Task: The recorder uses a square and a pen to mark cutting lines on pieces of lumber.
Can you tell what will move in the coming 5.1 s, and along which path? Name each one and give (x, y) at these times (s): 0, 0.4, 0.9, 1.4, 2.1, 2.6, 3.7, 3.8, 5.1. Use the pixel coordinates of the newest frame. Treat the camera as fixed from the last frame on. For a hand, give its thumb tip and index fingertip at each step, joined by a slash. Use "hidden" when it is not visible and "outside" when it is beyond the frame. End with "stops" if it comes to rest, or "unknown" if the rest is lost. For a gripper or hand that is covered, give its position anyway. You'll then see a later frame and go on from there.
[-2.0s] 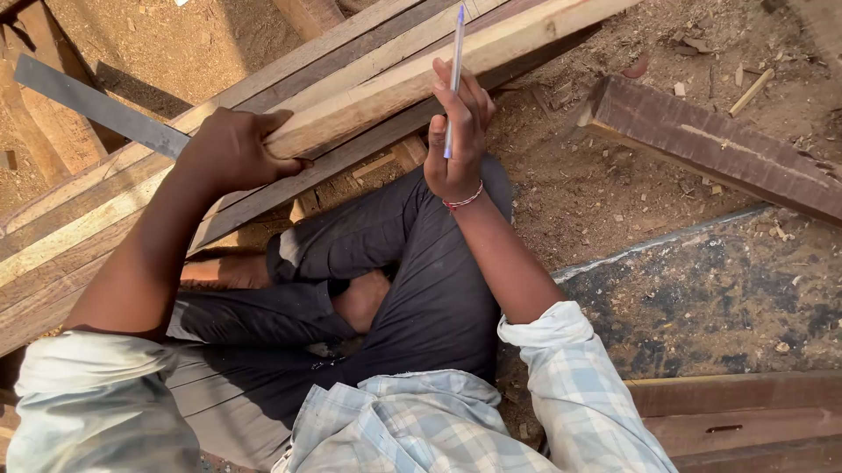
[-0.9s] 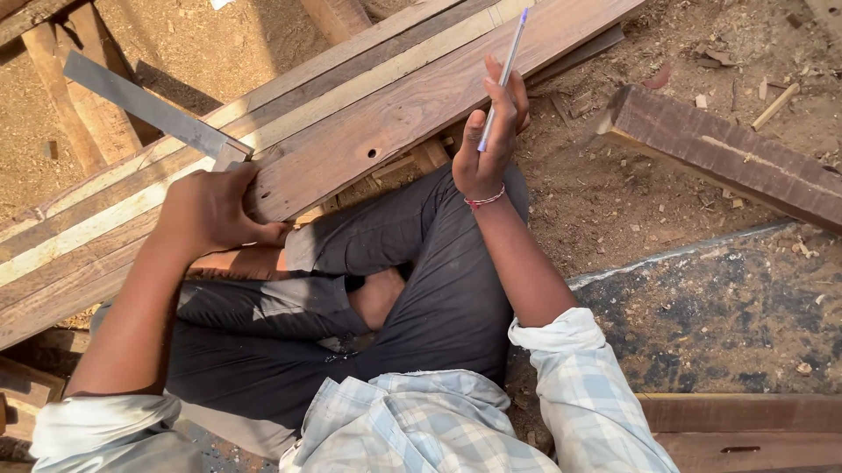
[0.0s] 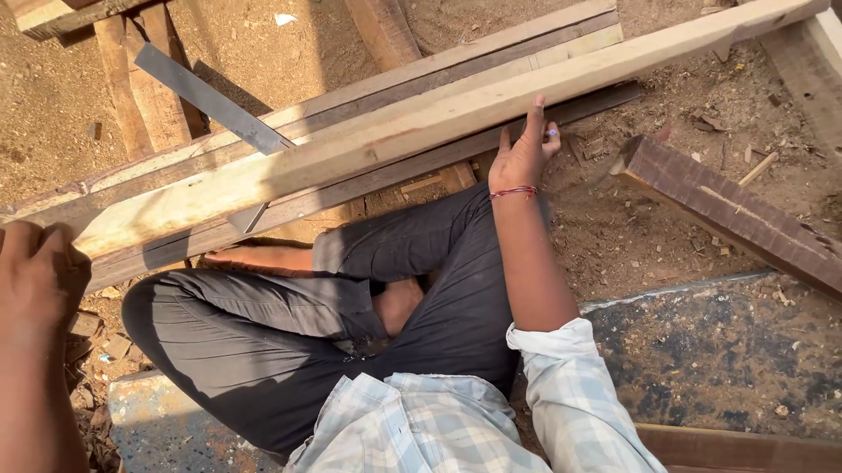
metal try square: (243, 126) (243, 126) (232, 130) (136, 206) outside (161, 156) (448, 81) stops
blue and white pen: (551, 133) (574, 122) hidden hidden hidden (354, 115) (565, 84) stops
wooden plank with black stain and holes: (434, 121) (425, 126) (430, 89) outside (300, 183) (187, 191) (303, 110) stops
left hand: (62, 264)/(61, 251) (31, 241)/(9, 206) (300, 197)/(252, 167) (206, 230)/(189, 226) outside (219, 214)/(169, 192) (415, 147)/(448, 112) (416, 145)/(447, 112) (412, 137)/(441, 109)
right hand: (542, 101)/(552, 110) (547, 78)/(543, 68) unknown

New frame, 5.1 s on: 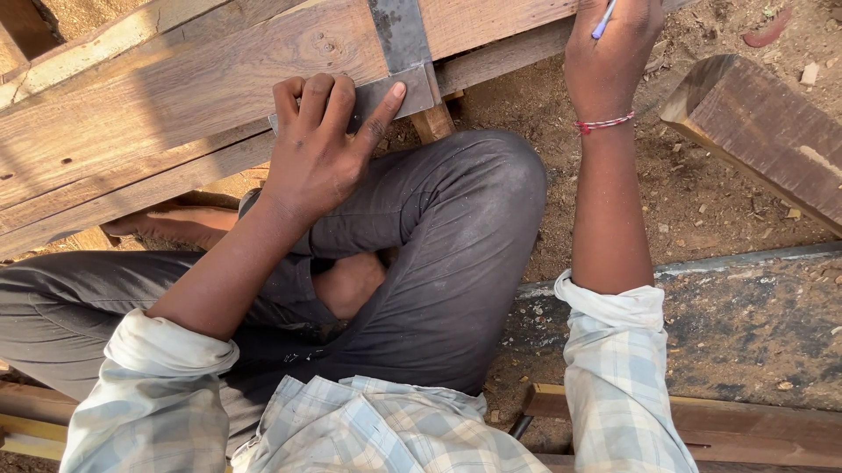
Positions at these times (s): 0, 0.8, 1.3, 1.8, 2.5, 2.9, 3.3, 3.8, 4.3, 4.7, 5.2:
blue and white pen: (606, 16) (612, 15) (580, 71) (511, 48) (495, 130) (538, 22) (533, 35) (537, 31) (535, 32) (515, 21) (526, 132)
left hand: (358, 120)/(397, 89) (357, 125)/(403, 87) (359, 126)/(400, 89) (358, 130)/(402, 89) (357, 132)/(398, 89) (359, 132)/(400, 88) (359, 128)/(402, 89) (371, 129)/(401, 88) (377, 131)/(400, 89) (370, 130)/(402, 87) (361, 130)/(400, 88)
right hand: outside/(605, 4) outside (563, 13)/outside (504, 37)/outside (483, 95)/(472, 93) outside/(518, 21) outside/(507, 24) outside/(515, 33) outside/(507, 26) (498, 1)/(477, 3) (512, 127)/(505, 111)

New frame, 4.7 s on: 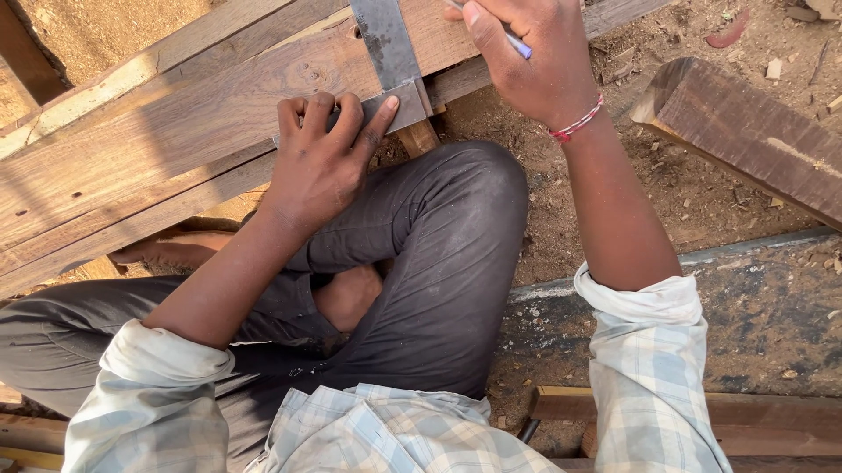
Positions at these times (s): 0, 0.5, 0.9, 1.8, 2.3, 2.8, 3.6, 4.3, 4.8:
metal try square: (392, 55) (399, 54) (162, 120) outside (177, 143) (242, 122) (254, 120) stops
blue and white pen: (493, 26) (511, 127) (386, 56) outside (408, 11) (414, 20) (418, 31) stops
wooden plank with black stain and holes: (171, 129) (171, 129) (171, 129) (441, 44) outside (511, 27) (473, 34) (466, 39) (466, 39)
left hand: (365, 139)/(393, 96) (357, 139)/(391, 97) (210, 223)/(168, 191) (53, 346)/(4, 320) (228, 225)/(172, 180) (246, 200)/(268, 166) (244, 194)/(273, 157) (244, 192)/(275, 157) (249, 197)/(276, 156)
right hand: (475, 9)/(456, 13) (497, 123)/(490, 110) (355, 124)/(363, 59) (595, 58)/outside (404, 129)/(381, 6) (404, 114)/(382, 20) (404, 112)/(386, 22) (407, 110)/(389, 19) (405, 113)/(385, 12)

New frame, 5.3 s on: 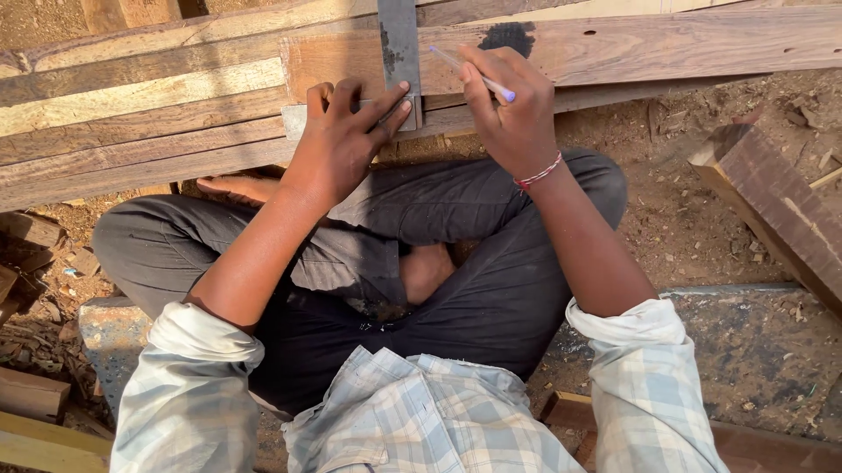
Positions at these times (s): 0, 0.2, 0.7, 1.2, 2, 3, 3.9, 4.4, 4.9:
metal try square: (401, 63) (403, 57) (411, 60) (411, 61) (406, 66) (391, 50) (220, 50) stops
blue and white pen: (474, 74) (449, 58) (509, 56) (500, 59) (501, 58) (474, 36) (715, 50) (731, 132) (506, 300)
wooden plank with black stain and holes: (671, 46) (671, 46) (671, 46) (671, 46) (671, 46) (671, 46) (767, 82) (824, 166) outside
left hand: (368, 139)/(407, 103) (371, 134)/(406, 99) (372, 135)/(410, 99) (374, 137)/(417, 98) (375, 148)/(420, 98) (365, 127)/(397, 88) (371, 115)/(332, 19) (370, 240)/(331, 159) (246, 336)/(152, 365)
right hand: (467, 70)/(466, 41) (444, 59)/(441, 40) (486, 51)/(486, 22) (480, 44)/(480, 12) (481, 42)/(485, 19) (469, 38)/(459, 13) (693, 47)/(706, 10) (772, 77)/(745, 72) (793, 207)/(775, 53)

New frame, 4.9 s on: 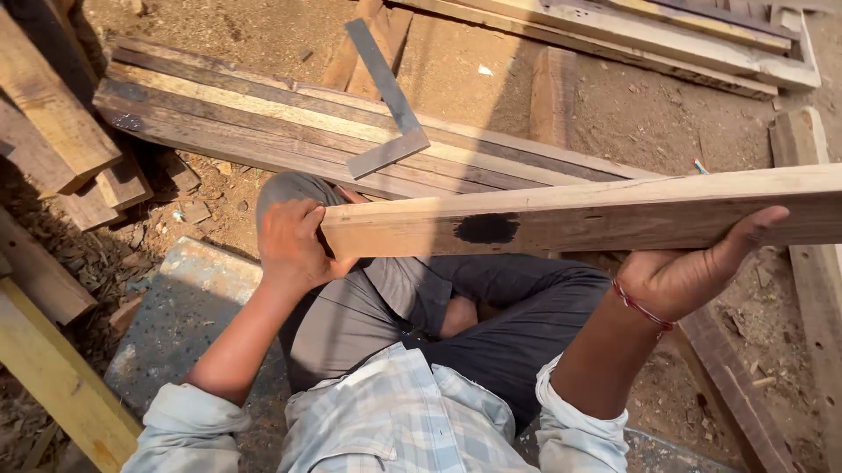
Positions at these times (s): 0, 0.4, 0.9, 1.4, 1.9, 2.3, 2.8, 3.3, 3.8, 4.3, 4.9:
metal try square: (393, 102) (393, 102) (393, 102) (370, 95) (378, 108) (410, 115) (390, 120) (370, 82) (500, 165) (563, 221) (557, 233)
blue and white pen: (587, 267) (252, 156) (397, 234) (484, 149) (442, 146) (446, 139) (465, 121) (432, 102) (714, 310) (650, 307) (647, 300)
wooden plank with black stain and holes: (671, 213) outside hidden hidden hidden hidden hidden hidden hidden hidden hidden
long pinkish-brown plank: (401, 121) (401, 121) (401, 121) (401, 121) (414, 151) (421, 146) (429, 159) (373, 131) (401, 153) stops
left hand: (359, 245)/(325, 207) (202, 276)/(135, 278) outside (376, 162)/(346, 141) (372, 147)/(352, 142) (377, 173)/(362, 151) (387, 166)/(361, 136) (407, 153)/(383, 126) (499, 209)/(526, 180) (563, 241)/(601, 244) (563, 246)/(594, 247)
right hand: (767, 228)/(756, 194) (235, 212)/(229, 130) (376, 254)/(373, 234) (460, 157)/(468, 145) (418, 152)/(437, 144) (422, 159)/(444, 140) (417, 169)/(449, 136) (426, 155)/(431, 125) (681, 290)/(708, 288) (640, 299)/(642, 293) (640, 298)/(638, 290)

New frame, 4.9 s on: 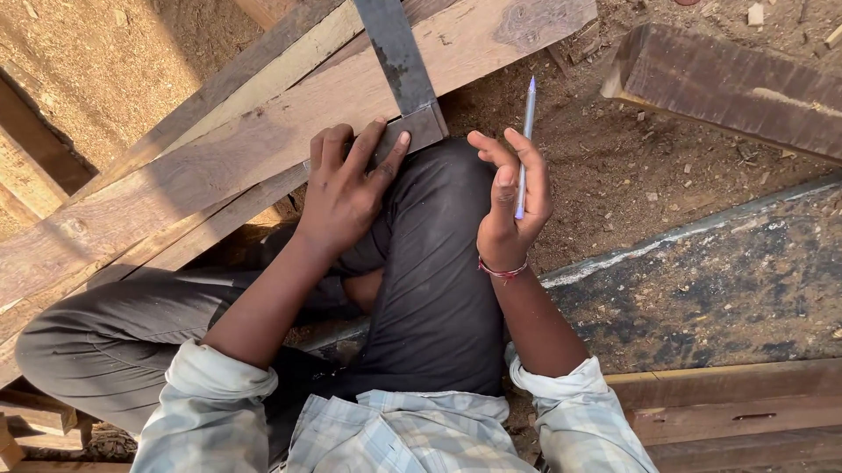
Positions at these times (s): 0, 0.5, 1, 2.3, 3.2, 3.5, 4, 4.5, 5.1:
metal try square: (408, 76) (420, 77) (417, 73) (424, 75) (424, 76) (424, 79) (149, 203) outside outside
blue and white pen: (525, 147) (529, 149) (526, 117) (554, 140) (474, 49) (555, 155) (313, 81) outside outside
long pinkish-brown plank: (243, 151) (243, 151) (243, 151) (243, 151) (243, 151) (243, 151) (233, 161) (350, 73) outside
left hand: (380, 171)/(407, 136) (378, 164)/(410, 132) (380, 161)/(407, 125) (384, 162)/(418, 130) (387, 165)/(417, 130) (383, 166)/(416, 131) (206, 244)/(171, 210) (47, 292)/(61, 251) (136, 271)/(95, 243)
right hand: (505, 169)/(509, 132) (509, 170)/(513, 131) (524, 137)/(515, 94) (547, 131)/(534, 119) (471, 52)/(461, 36) (542, 148)/(535, 150) (321, 195)/(295, 94) (505, 80)/outside (427, 23)/outside

